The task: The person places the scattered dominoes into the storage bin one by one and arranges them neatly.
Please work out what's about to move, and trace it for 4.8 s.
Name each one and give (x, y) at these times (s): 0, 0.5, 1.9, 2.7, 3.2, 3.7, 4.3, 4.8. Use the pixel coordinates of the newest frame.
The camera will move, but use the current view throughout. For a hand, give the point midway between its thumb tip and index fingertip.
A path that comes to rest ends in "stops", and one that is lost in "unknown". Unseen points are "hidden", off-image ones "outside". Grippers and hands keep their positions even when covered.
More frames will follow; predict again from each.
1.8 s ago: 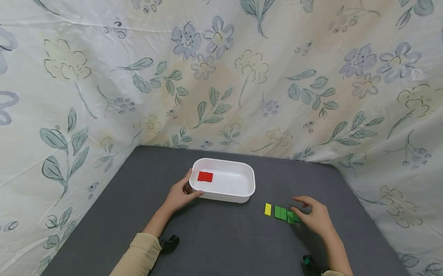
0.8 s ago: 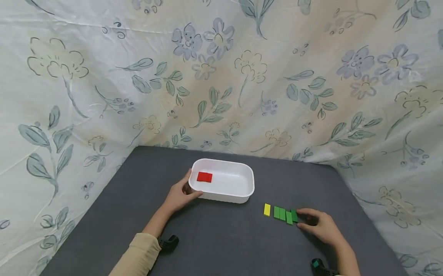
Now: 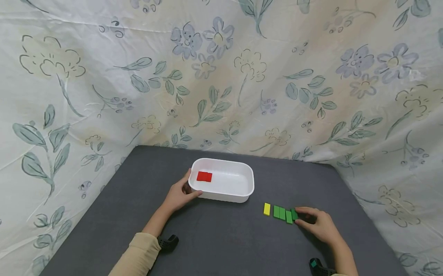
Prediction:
dark green domino: (294, 215) (296, 209) (269, 191) (242, 178) (225, 176) (217, 175) (215, 178) (215, 178)
right hand: (297, 217) (299, 211) (271, 193) (245, 181) (227, 178) (219, 176) (217, 179) (216, 180)

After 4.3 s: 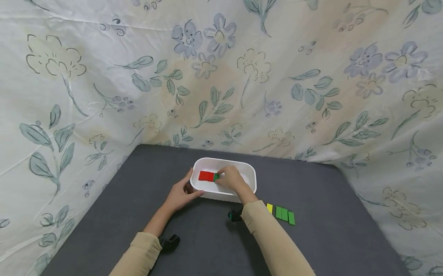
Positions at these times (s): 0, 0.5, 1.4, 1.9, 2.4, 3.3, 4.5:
right hand: (218, 178) (217, 179) (231, 182) (253, 191) (279, 203) (304, 227) (299, 231)

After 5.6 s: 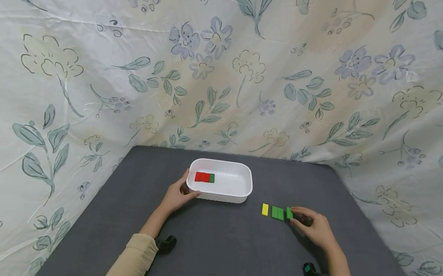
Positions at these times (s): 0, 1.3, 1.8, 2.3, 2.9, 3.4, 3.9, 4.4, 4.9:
green domino: (289, 213) (253, 187) (242, 180) (232, 176) (218, 174) (217, 178) stops
right hand: (293, 216) (255, 191) (244, 183) (234, 177) (220, 175) (219, 179) (219, 181) (218, 182) (220, 176)

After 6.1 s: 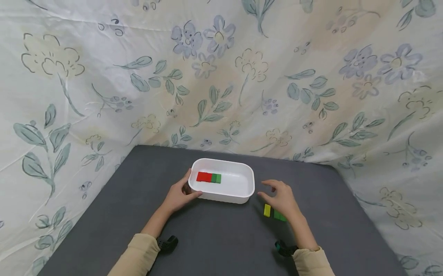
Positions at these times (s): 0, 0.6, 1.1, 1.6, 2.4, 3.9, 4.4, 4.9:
green domino: (282, 217) (282, 217) (282, 217) (282, 217) (282, 215) (285, 204) (268, 190) (243, 182)
right hand: (262, 189) (284, 203) (289, 214) (291, 216) (286, 216) (289, 207) (271, 193) (246, 184)

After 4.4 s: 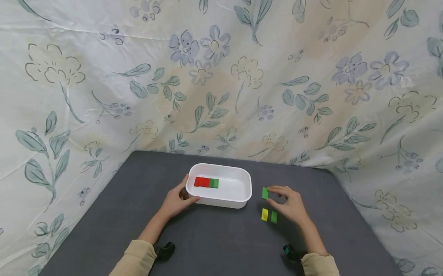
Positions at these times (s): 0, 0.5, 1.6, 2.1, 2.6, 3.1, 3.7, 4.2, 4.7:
green domino: (265, 193) (241, 186) (223, 181) (221, 182) (220, 184) (223, 188) stops
right hand: (269, 196) (244, 188) (226, 183) (225, 184) (223, 186) (226, 187) (246, 193) (271, 204) (282, 219)

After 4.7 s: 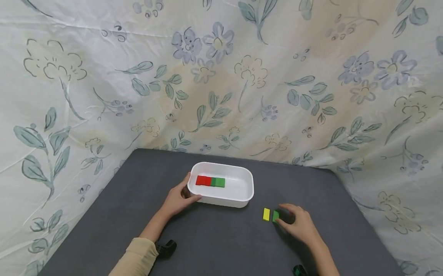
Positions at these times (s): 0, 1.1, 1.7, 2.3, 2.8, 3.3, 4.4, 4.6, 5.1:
green domino: (276, 216) (277, 216) (279, 208) (273, 194) (257, 184) (239, 177) (229, 181) stops
right hand: (280, 214) (280, 219) (282, 211) (276, 197) (259, 186) (242, 180) (232, 182) stops

